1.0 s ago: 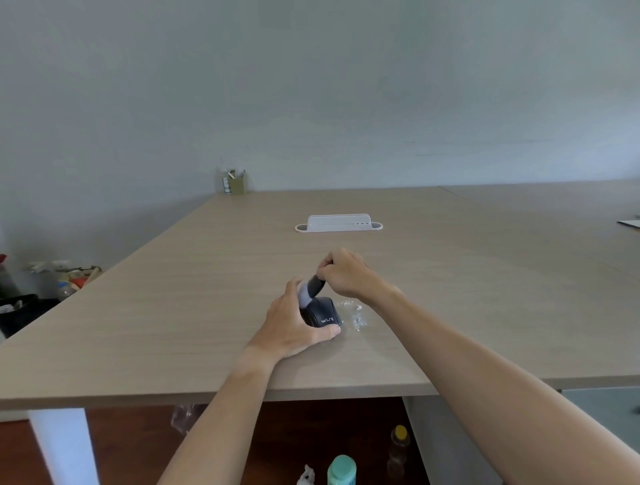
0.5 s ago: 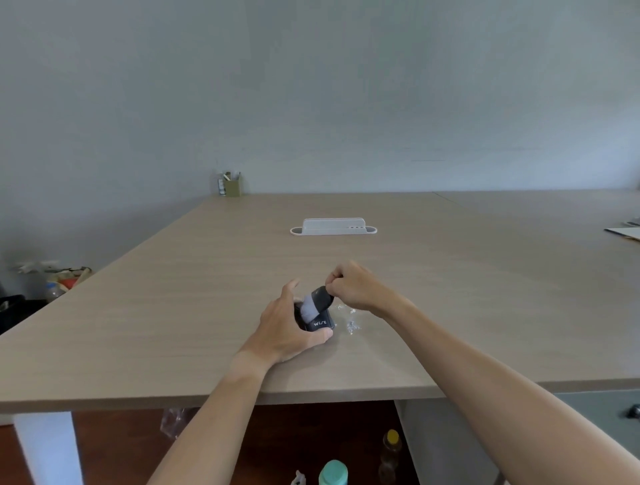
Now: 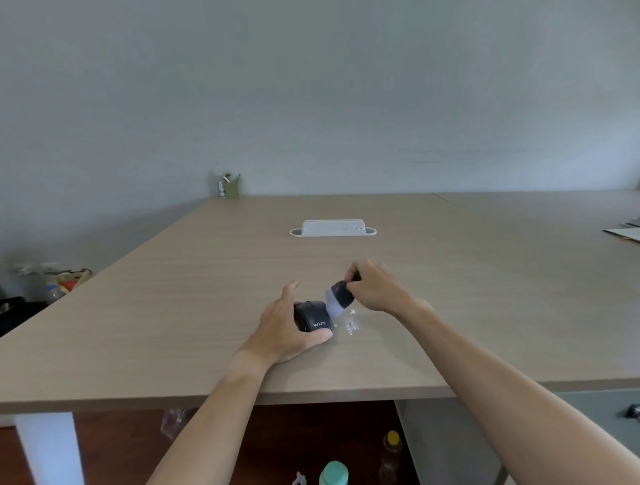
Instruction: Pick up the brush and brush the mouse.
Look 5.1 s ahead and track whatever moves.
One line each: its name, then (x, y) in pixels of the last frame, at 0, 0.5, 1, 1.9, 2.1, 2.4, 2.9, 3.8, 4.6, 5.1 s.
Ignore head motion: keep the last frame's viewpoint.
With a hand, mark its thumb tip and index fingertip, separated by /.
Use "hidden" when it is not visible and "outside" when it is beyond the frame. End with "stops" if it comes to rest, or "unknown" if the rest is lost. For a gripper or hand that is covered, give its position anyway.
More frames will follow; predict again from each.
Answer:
black brush with pale bristles: (341, 294) (337, 306) (331, 298) (326, 290) (318, 293) (332, 282) (334, 283) (328, 291) (337, 308) (369, 292)
left hand: (331, 331)/(299, 279) (328, 333)/(301, 279) (327, 331)/(302, 281) (326, 332)/(304, 287) (325, 333)/(306, 290) (325, 335)/(308, 291) (331, 330)/(309, 290) (325, 327)/(303, 284) (319, 328)/(316, 304) (324, 326)/(317, 304)
right hand: (358, 285)/(346, 290) (358, 298)/(350, 302) (352, 290)/(350, 296) (342, 279)/(331, 284) (335, 282)/(329, 288) (348, 268)/(337, 270) (351, 273)/(338, 276) (344, 284)/(336, 287) (353, 298)/(344, 300) (385, 296)/(378, 292)

